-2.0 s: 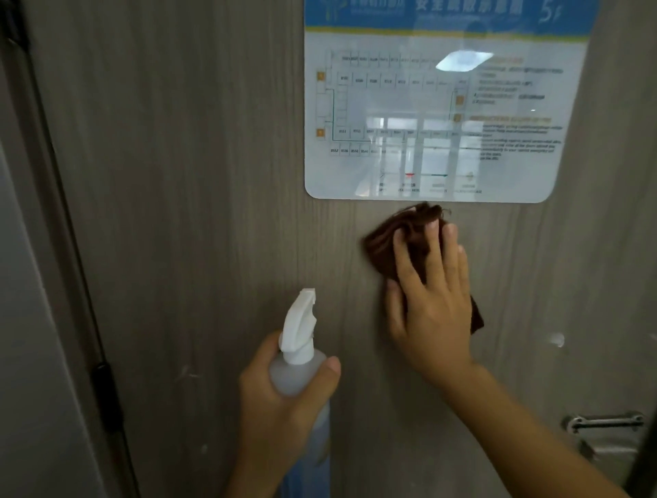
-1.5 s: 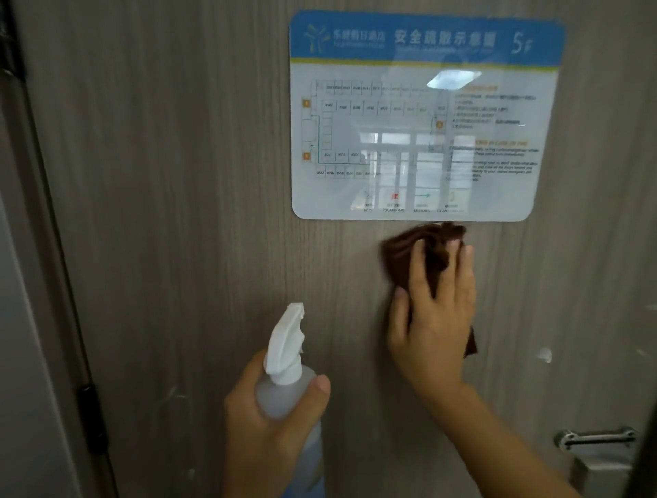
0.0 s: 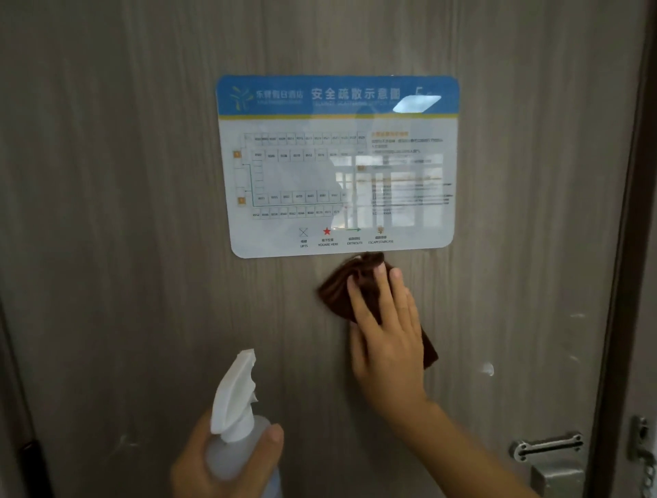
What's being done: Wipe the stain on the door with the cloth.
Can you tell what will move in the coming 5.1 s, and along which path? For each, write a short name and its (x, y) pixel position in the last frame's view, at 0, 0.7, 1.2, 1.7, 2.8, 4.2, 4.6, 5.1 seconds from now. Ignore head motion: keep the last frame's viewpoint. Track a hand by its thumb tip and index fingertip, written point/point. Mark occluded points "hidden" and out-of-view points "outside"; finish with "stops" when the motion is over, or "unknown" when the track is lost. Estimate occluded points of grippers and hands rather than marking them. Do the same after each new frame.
dark brown cloth: (368, 294) (412, 280) (529, 256) (610, 229) outside (615, 258) (605, 262) (579, 347)
spray bottle with blue liquid: (279, 457) (304, 459) (494, 450) (534, 438) (577, 464) (523, 494) (524, 490) (557, 457)
right hand: (361, 318)/(359, 279) (411, 292)/(388, 275) (529, 276)/(504, 252) (624, 255)/(601, 223) outside/(651, 184) (622, 293)/(611, 248) (610, 288)/(608, 246) (560, 364)/(586, 325)

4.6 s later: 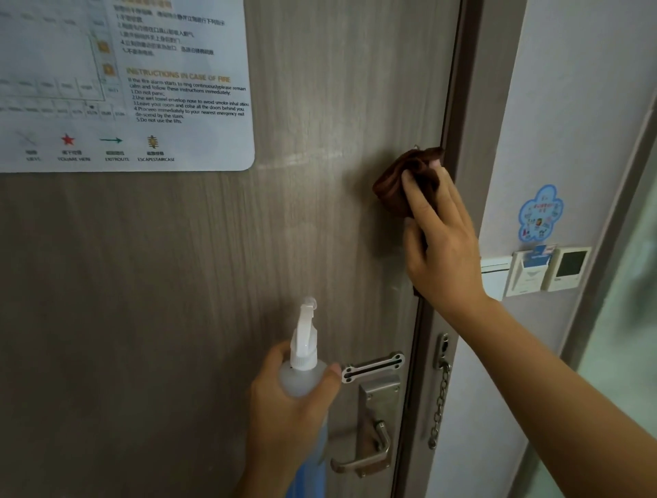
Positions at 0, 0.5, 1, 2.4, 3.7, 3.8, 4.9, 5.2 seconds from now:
dark brown cloth: (413, 191) (400, 278) (410, 197) (389, 204) (368, 240) (364, 211) (332, 266) (372, 256)
spray bottle with blue liquid: (305, 411) (326, 379) (322, 360) (255, 336) (189, 293) (191, 290) (195, 296) (194, 295)
left hand: (342, 366)/(315, 353) (365, 349)/(339, 316) (361, 343)/(338, 306) (298, 287)/(271, 271) (215, 241)/(214, 227) (216, 237)/(215, 224) stops
right hand: (416, 218)/(415, 174) (384, 294)/(407, 256) (396, 216)/(414, 176) (372, 219)/(400, 178) (350, 262)/(369, 217) (352, 234)/(367, 185) (327, 294)/(333, 250) (348, 272)/(376, 235)

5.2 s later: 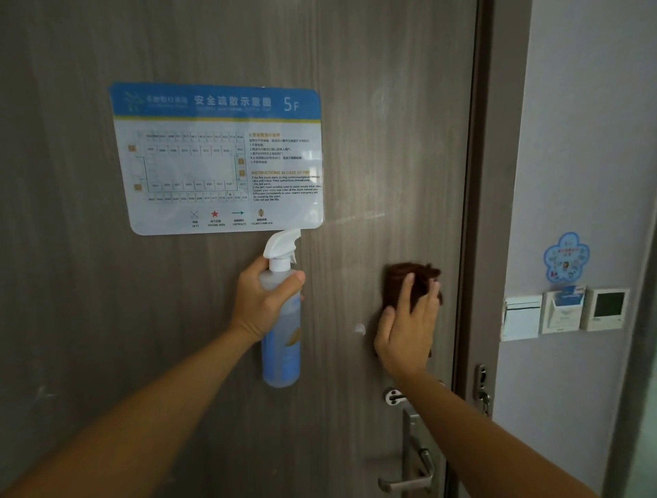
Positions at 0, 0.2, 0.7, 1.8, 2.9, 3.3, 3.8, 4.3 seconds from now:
dark brown cloth: (410, 293) (361, 338) (358, 312) (427, 252) (376, 261) (271, 310) (276, 298) (292, 307)
spray bottle with blue liquid: (281, 315) (281, 317) (281, 315) (284, 314) (222, 362) (167, 434) (159, 480) (174, 473)
left hand: (300, 273)/(293, 268) (300, 275)/(293, 269) (299, 272)/(292, 269) (302, 273)/(295, 267) (239, 322)/(230, 308) (186, 390)/(179, 374) (202, 429)/(191, 412) (209, 423)/(200, 410)
right hand: (391, 305)/(413, 276) (361, 364)/(349, 334) (348, 336)/(346, 300) (413, 264)/(435, 234) (361, 273)/(386, 243) (269, 331)/(258, 300) (266, 318)/(271, 281) (280, 324)/(296, 290)

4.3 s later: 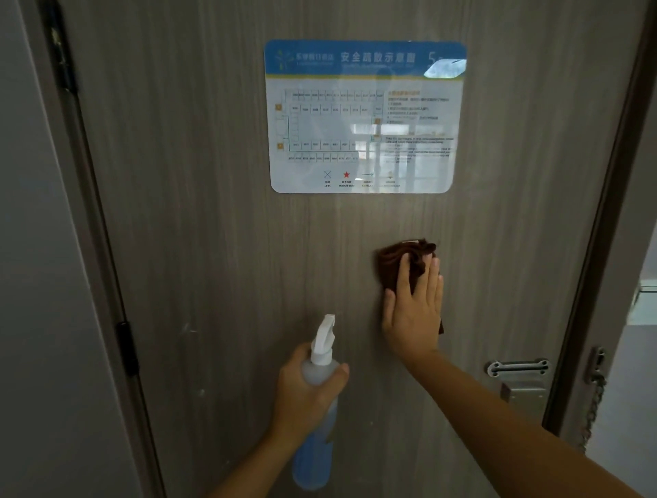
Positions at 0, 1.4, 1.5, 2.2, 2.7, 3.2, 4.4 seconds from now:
dark brown cloth: (408, 272) (338, 271) (351, 253) (219, 243) (214, 266) (206, 276) (180, 280)
spray bottle with blue liquid: (316, 407) (250, 384) (236, 386) (171, 434) (164, 443) (152, 442) (115, 468)
left hand: (344, 368)/(331, 357) (268, 341)/(259, 327) (255, 344)/(246, 331) (190, 377)/(179, 370) (186, 387)/(176, 390) (175, 389)/(167, 384) (146, 408)/(134, 395)
right hand: (394, 287)/(413, 255) (337, 291)/(333, 258) (341, 272)/(350, 235) (214, 262)/(200, 227) (213, 282)/(192, 253) (206, 299)/(185, 265) (179, 297)/(158, 266)

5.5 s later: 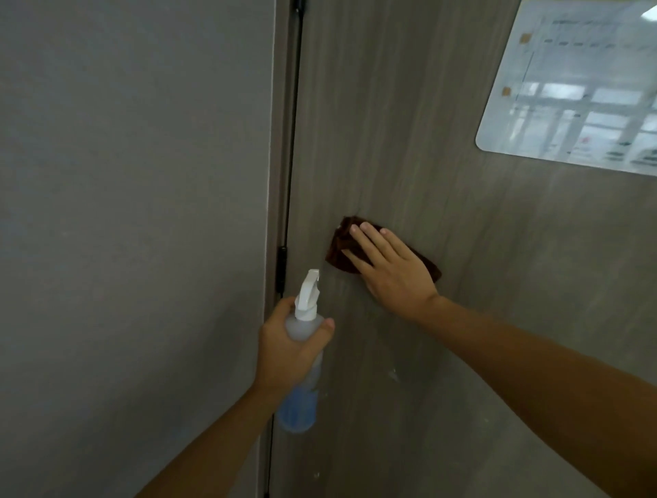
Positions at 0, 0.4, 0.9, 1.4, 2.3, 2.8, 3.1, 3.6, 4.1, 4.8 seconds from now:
dark brown cloth: (368, 251) (382, 277) (381, 274) (378, 301) (369, 311) (349, 323) (339, 345) (328, 330) (316, 302) (383, 297)
spray bottle with blue liquid: (302, 357) (314, 361) (311, 365) (290, 386) (291, 410) (275, 426) (279, 427) (279, 414) (276, 407) (276, 416)
left hand: (327, 321)/(313, 306) (339, 330)/(328, 317) (338, 332)/(327, 323) (313, 362)/(304, 351) (315, 392)/(309, 381) (301, 411)/(294, 389) (303, 410)/(299, 395) (300, 385)/(292, 385) (290, 381)/(284, 375) (293, 399)/(287, 379)
right hand: (365, 269)/(349, 241) (379, 293)/(366, 265) (374, 292)/(366, 261) (359, 315)/(359, 282) (357, 321)/(355, 289) (337, 334)/(333, 306) (330, 356)/(320, 329) (311, 341)/(307, 316) (305, 312)/(302, 285) (372, 304)/(367, 277)

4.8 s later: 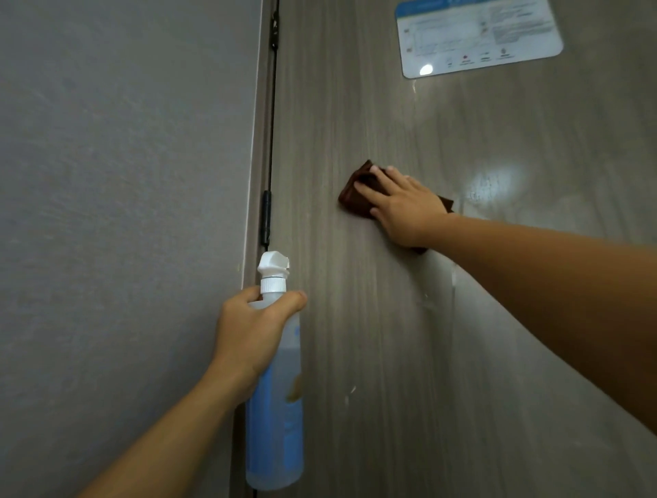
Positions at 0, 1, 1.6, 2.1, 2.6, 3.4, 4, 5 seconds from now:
dark brown cloth: (380, 195) (470, 250) (479, 227) (444, 325) (445, 251) (409, 314) (532, 243) (581, 284)
spray bottle with blue liquid: (274, 375) (415, 397) (436, 423) (420, 426) (403, 432) (381, 416) (423, 427) (564, 359)
left hand: (302, 298)/(286, 311) (450, 315)/(422, 329) (471, 341)/(434, 358) (451, 333)/(427, 344) (437, 343)/(406, 353) (409, 327)/(395, 331) (451, 335)/(419, 349) (614, 276)/(579, 283)
right hand: (371, 206)/(358, 178) (463, 271)/(446, 235) (469, 243)/(460, 206) (439, 357)/(410, 325) (430, 272)/(430, 233) (388, 347)/(371, 310) (510, 259)/(523, 220) (564, 314)/(541, 275)

